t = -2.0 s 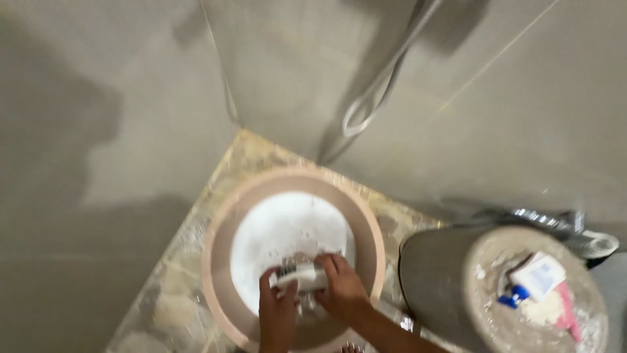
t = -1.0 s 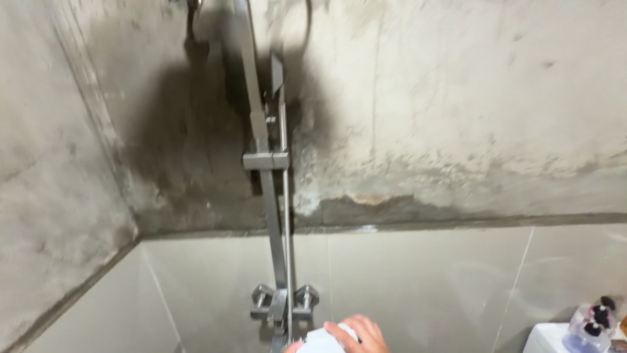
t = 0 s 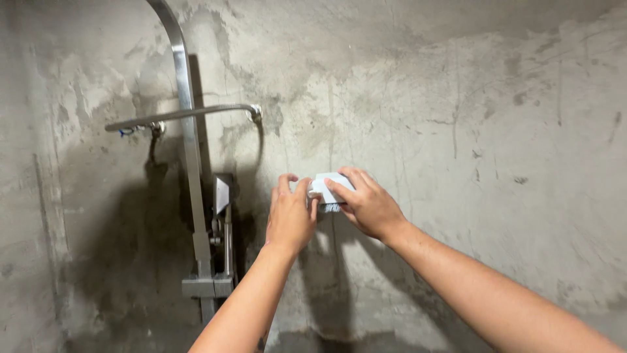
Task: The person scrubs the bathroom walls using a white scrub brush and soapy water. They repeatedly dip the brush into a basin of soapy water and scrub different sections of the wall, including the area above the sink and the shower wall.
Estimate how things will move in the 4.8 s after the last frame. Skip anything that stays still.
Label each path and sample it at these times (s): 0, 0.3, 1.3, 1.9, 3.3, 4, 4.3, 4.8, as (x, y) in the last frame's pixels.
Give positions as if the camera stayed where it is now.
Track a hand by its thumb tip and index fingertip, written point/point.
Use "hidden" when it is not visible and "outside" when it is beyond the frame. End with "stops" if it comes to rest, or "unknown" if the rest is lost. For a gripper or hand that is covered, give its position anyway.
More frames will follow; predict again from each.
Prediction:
white scrub brush: (326, 190) (324, 135) (306, 189) (291, 149) (339, 256) (317, 215) (315, 235) outside
left hand: (314, 202)/(308, 180) (310, 141)/(309, 123) (299, 204)/(289, 191) (286, 154)/(280, 148) (333, 268)/(326, 258) (308, 226)/(301, 212) (309, 242)/(306, 227) outside/(315, 352)
right hand: (341, 210)/(326, 181) (333, 153)/(322, 123) (326, 198)/(315, 187) (303, 160)/(290, 137) (351, 271)/(346, 248) (330, 227)/(326, 207) (328, 248)/(321, 226) outside/(327, 344)

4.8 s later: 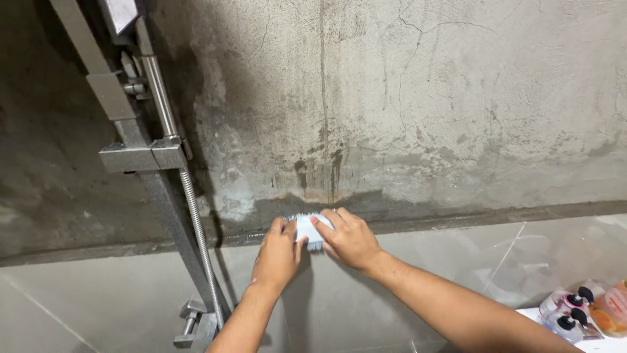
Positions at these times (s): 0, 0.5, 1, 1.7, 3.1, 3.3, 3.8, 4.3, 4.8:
white scrub brush: (309, 229) (289, 50) (302, 193) (268, 49) (246, 173) (253, 217) (297, 57) (314, 213) (375, 7)
left hand: (303, 238)/(297, 225) (281, 61)/(271, 40) (297, 206)/(288, 188) (261, 55)/(249, 33) (245, 187)/(236, 175) (252, 227)/(243, 216) (287, 72)/(276, 53) (314, 221)/(304, 205) (365, 16)/outside
right hand: (324, 243)/(312, 217) (310, 76)/(303, 28) (317, 203)/(311, 182) (288, 76)/(277, 28) (266, 188)/(253, 167) (271, 227)/(257, 208) (311, 89)/(306, 46) (328, 227)/(322, 203) (389, 32)/outside

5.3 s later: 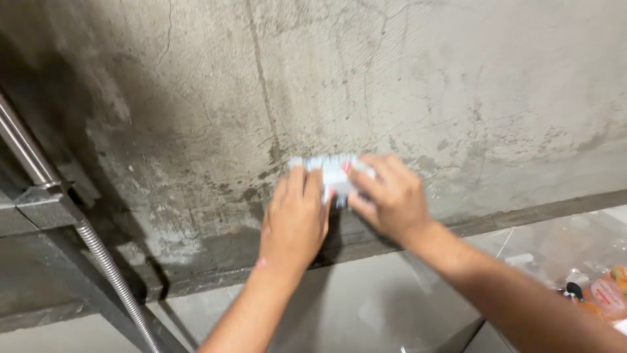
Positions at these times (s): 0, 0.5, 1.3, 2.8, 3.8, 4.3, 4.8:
white scrub brush: (333, 177) (348, 105) (346, 230) outside (335, 199) outside (334, 211)
left hand: (329, 197)/(317, 176) (335, 127)/(321, 97) (347, 240)/(333, 214) (322, 20)/outside (326, 211)/(314, 189) outside (332, 221)/(318, 194)
right hand: (352, 197)/(353, 173) (368, 130)/(367, 81) (364, 244)/(354, 215) (360, 16)/outside (356, 219)/(352, 184) outside (352, 226)/(345, 195)

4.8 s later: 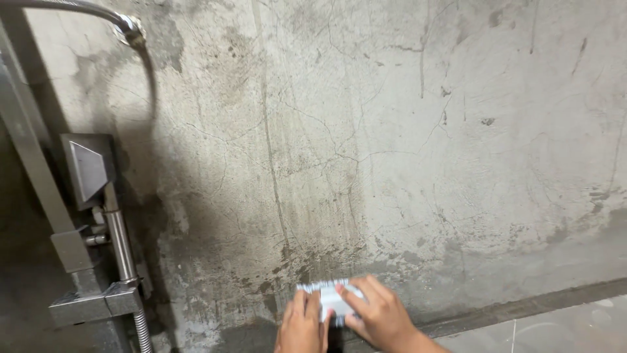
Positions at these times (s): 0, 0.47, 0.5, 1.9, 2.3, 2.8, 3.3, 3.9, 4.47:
white scrub brush: (330, 300) (326, 146) (324, 134) (348, 117) (363, 266) outside outside outside outside
left hand: (329, 310)/(317, 285) (317, 158)/(303, 143) (316, 140)/(303, 125) (339, 122)/(327, 110) (363, 277)/(347, 257) outside outside outside outside
right hand: (346, 315)/(338, 285) (339, 172)/(335, 131) (338, 158)/(334, 115) (353, 137)/(356, 100) (377, 283)/(374, 253) outside outside outside outside

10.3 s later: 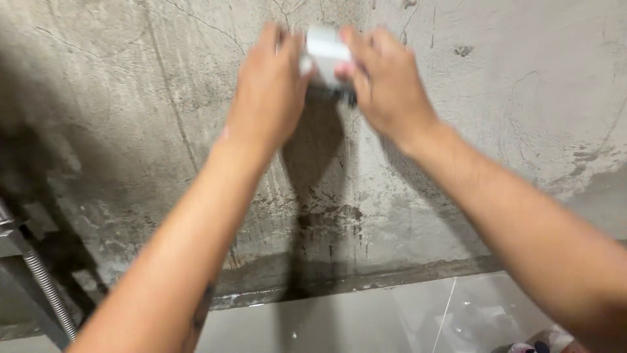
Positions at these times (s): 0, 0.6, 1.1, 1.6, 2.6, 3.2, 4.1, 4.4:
white scrub brush: (326, 59) (329, 241) outside (308, 212) (291, 111) (297, 128) (296, 191) (298, 189)
left hand: (308, 74)/(301, 46) (316, 248)/(308, 226) outside (303, 230)/(293, 202) (282, 138)/(269, 114) (275, 152)/(270, 128) (294, 208)/(280, 180) (286, 207)/(280, 176)
right hand: (343, 71)/(342, 43) (344, 241)/(340, 219) outside (326, 224)/(323, 201) (317, 122)/(312, 103) (326, 146)/(321, 128) (315, 204)/(314, 184) (326, 197)/(320, 178)

